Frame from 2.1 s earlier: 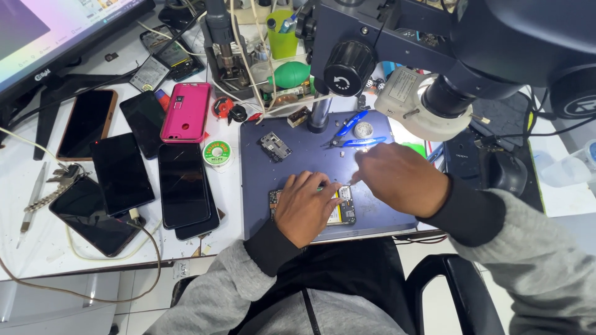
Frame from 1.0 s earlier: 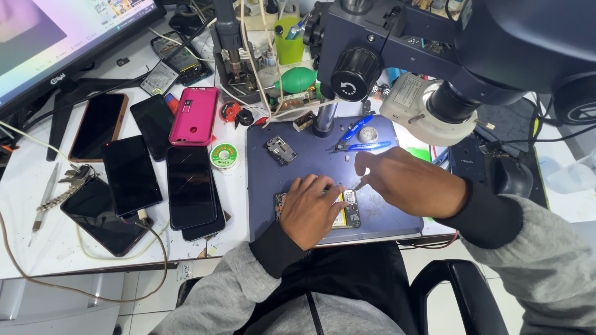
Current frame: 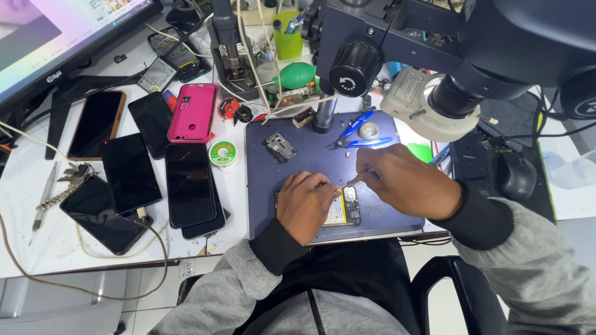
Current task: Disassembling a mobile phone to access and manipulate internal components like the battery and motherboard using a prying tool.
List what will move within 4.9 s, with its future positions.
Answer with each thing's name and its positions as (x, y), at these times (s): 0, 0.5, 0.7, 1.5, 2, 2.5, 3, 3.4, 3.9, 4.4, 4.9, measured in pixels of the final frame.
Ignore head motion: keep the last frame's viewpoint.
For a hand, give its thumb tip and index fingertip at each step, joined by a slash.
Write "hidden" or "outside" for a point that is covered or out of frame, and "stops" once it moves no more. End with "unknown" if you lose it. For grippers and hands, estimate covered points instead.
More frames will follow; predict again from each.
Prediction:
thin metal prying tool with red end: (358, 180) (357, 179) (355, 182) (385, 191) (394, 189) (392, 205) (370, 209) (367, 209) (363, 208) (359, 208) hidden
left hand: (339, 191)/(337, 190) (340, 191)/(337, 191) (340, 192)/(336, 192) (342, 195)/(338, 194) (306, 167)/(297, 169) (294, 163)/(287, 166) (283, 160)/(280, 160) (286, 178)/(273, 170) (330, 198)/(324, 194) (350, 228)/(350, 211) (352, 228)/(351, 211)
right hand: (369, 173)/(363, 177) (366, 172)/(364, 178) (364, 177)/(355, 173) (378, 191)/(377, 190) (385, 188)/(389, 187) (384, 204)/(389, 207) (375, 201)/(384, 203) (366, 198)/(374, 202) (365, 193)/(374, 196) (365, 204)/(376, 202) (367, 206)/(373, 208)

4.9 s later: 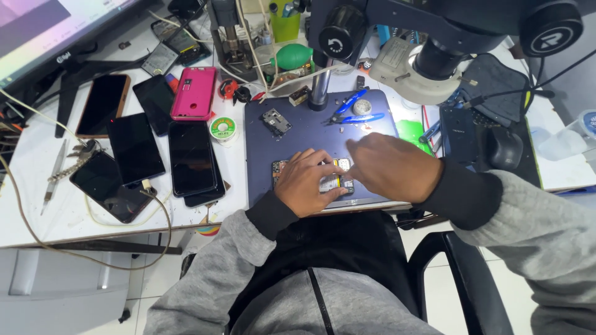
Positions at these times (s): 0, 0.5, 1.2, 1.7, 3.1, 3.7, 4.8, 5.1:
thin metal prying tool with red end: hidden hidden (353, 167) (389, 162) (358, 169) (356, 171) (377, 164) (372, 166)
left hand: (343, 190)/(342, 174) (342, 190)/(342, 174) (341, 186)/(341, 174) (309, 146)/(310, 148) (348, 191)/(350, 177) (350, 193)/(348, 176) (284, 139)/(282, 140) (276, 141)/(274, 140)
right hand: (357, 165)/(362, 168) (353, 165)/(349, 155) (362, 163)/(357, 163) (393, 162)/(390, 160) (366, 158)/(367, 165) (363, 164)/(357, 156) (375, 167)/(374, 165) (371, 164)/(373, 166)

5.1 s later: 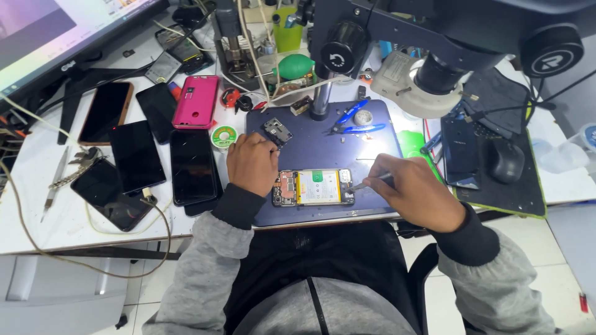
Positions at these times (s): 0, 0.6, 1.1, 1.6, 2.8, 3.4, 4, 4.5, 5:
thin metal prying tool with red end: (372, 181) hidden hidden hidden hidden hidden (388, 168) (385, 182) (381, 184)
left hand: (277, 152)/(274, 152) (314, 172)/(314, 167) (349, 204)/(342, 196) (339, 195)/(342, 190) (343, 199)/(342, 195) (344, 198)/(341, 195) (343, 197)/(338, 198) (338, 202)/(330, 184) (337, 208)/(335, 191)
right hand: (371, 180)/(373, 181) (356, 183)/(358, 181) (344, 187)/(346, 183) (339, 188)/(343, 187) (353, 188)/(351, 184) (360, 185)/(359, 187) (390, 167)/(387, 165) (379, 179)/(383, 183) (374, 184)/(376, 184)

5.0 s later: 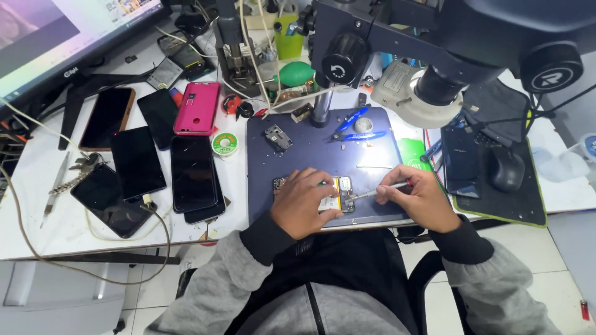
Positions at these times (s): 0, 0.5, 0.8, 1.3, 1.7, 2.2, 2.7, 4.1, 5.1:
thin metal prying tool with red end: (382, 190) (381, 187) (378, 189) (352, 188) (355, 194) (359, 202) stops
left hand: (337, 213)/(335, 196) (338, 212)/(336, 196) (339, 210)/(337, 196) (338, 210)/(339, 197) (338, 209)/(339, 199) (282, 157)/(277, 159) (279, 158)/(275, 159) (348, 208)/(345, 206) (344, 212)/(347, 204)
right hand: (374, 189)/(377, 189) (374, 188)/(376, 188) (373, 189)/(375, 187) (355, 192)/(351, 189) (359, 190)/(350, 189) (370, 193)/(367, 198) (368, 189)/(369, 194) (373, 193)/(368, 198) (373, 192)/(369, 197)

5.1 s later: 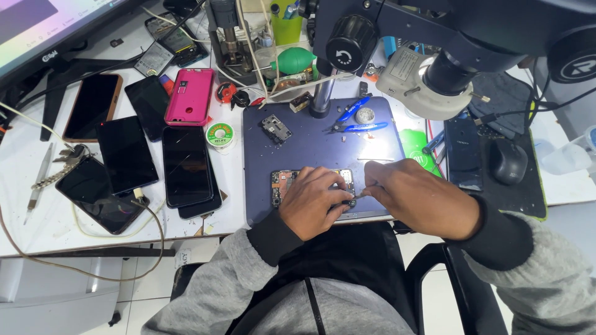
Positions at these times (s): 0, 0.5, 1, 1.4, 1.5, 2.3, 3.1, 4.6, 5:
thin metal prying tool with red end: (363, 194) (363, 194) (362, 194) (374, 181) (380, 180) (387, 186) (399, 170) hidden hidden
left hand: (345, 207)/(348, 199) (344, 207)/(347, 198) (343, 206)/(346, 195) (342, 198)/(342, 194) (343, 194)/(339, 194) (349, 198)/(344, 201) (271, 141)/(271, 134) (320, 207)/(335, 199) (322, 206)/(334, 197)
right hand: (377, 187)/(372, 192) (369, 195)/(362, 196) (369, 191)/(359, 186) (387, 182)/(377, 181) (384, 181)/(384, 184) (386, 185)/(391, 189) (401, 168)/(402, 176) (345, 192)/(356, 192) (344, 196)/(349, 197)

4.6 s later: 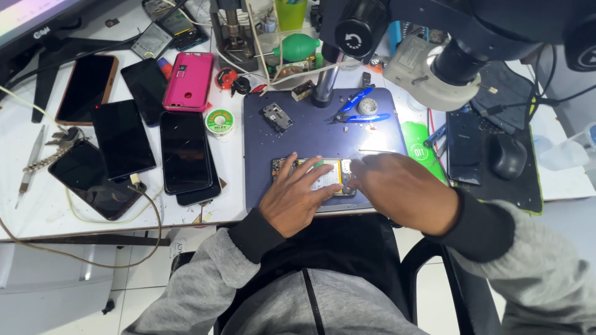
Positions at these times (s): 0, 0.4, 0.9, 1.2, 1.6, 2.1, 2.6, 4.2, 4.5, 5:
thin metal prying tool with red end: hidden hidden hidden hidden hidden (365, 183) (375, 165) hidden hidden hidden
left hand: (323, 196)/(338, 188) (325, 195)/(338, 187) (331, 194)/(337, 183) (334, 193)/(338, 180) (339, 196)/(341, 184) (346, 197)/(345, 192) (290, 143)/(286, 143) outside/(371, 298) (365, 173)/(363, 171) (375, 178)/(377, 176)
right hand: (350, 180)/(361, 181) (349, 185)/(353, 186) (354, 181)/(358, 178) (360, 180)/(350, 178) (362, 179)/(354, 180) (373, 182)/(364, 184) (385, 158)/(379, 164) (374, 171)/(377, 180) (372, 167)/(377, 184) (377, 171)/(380, 179)

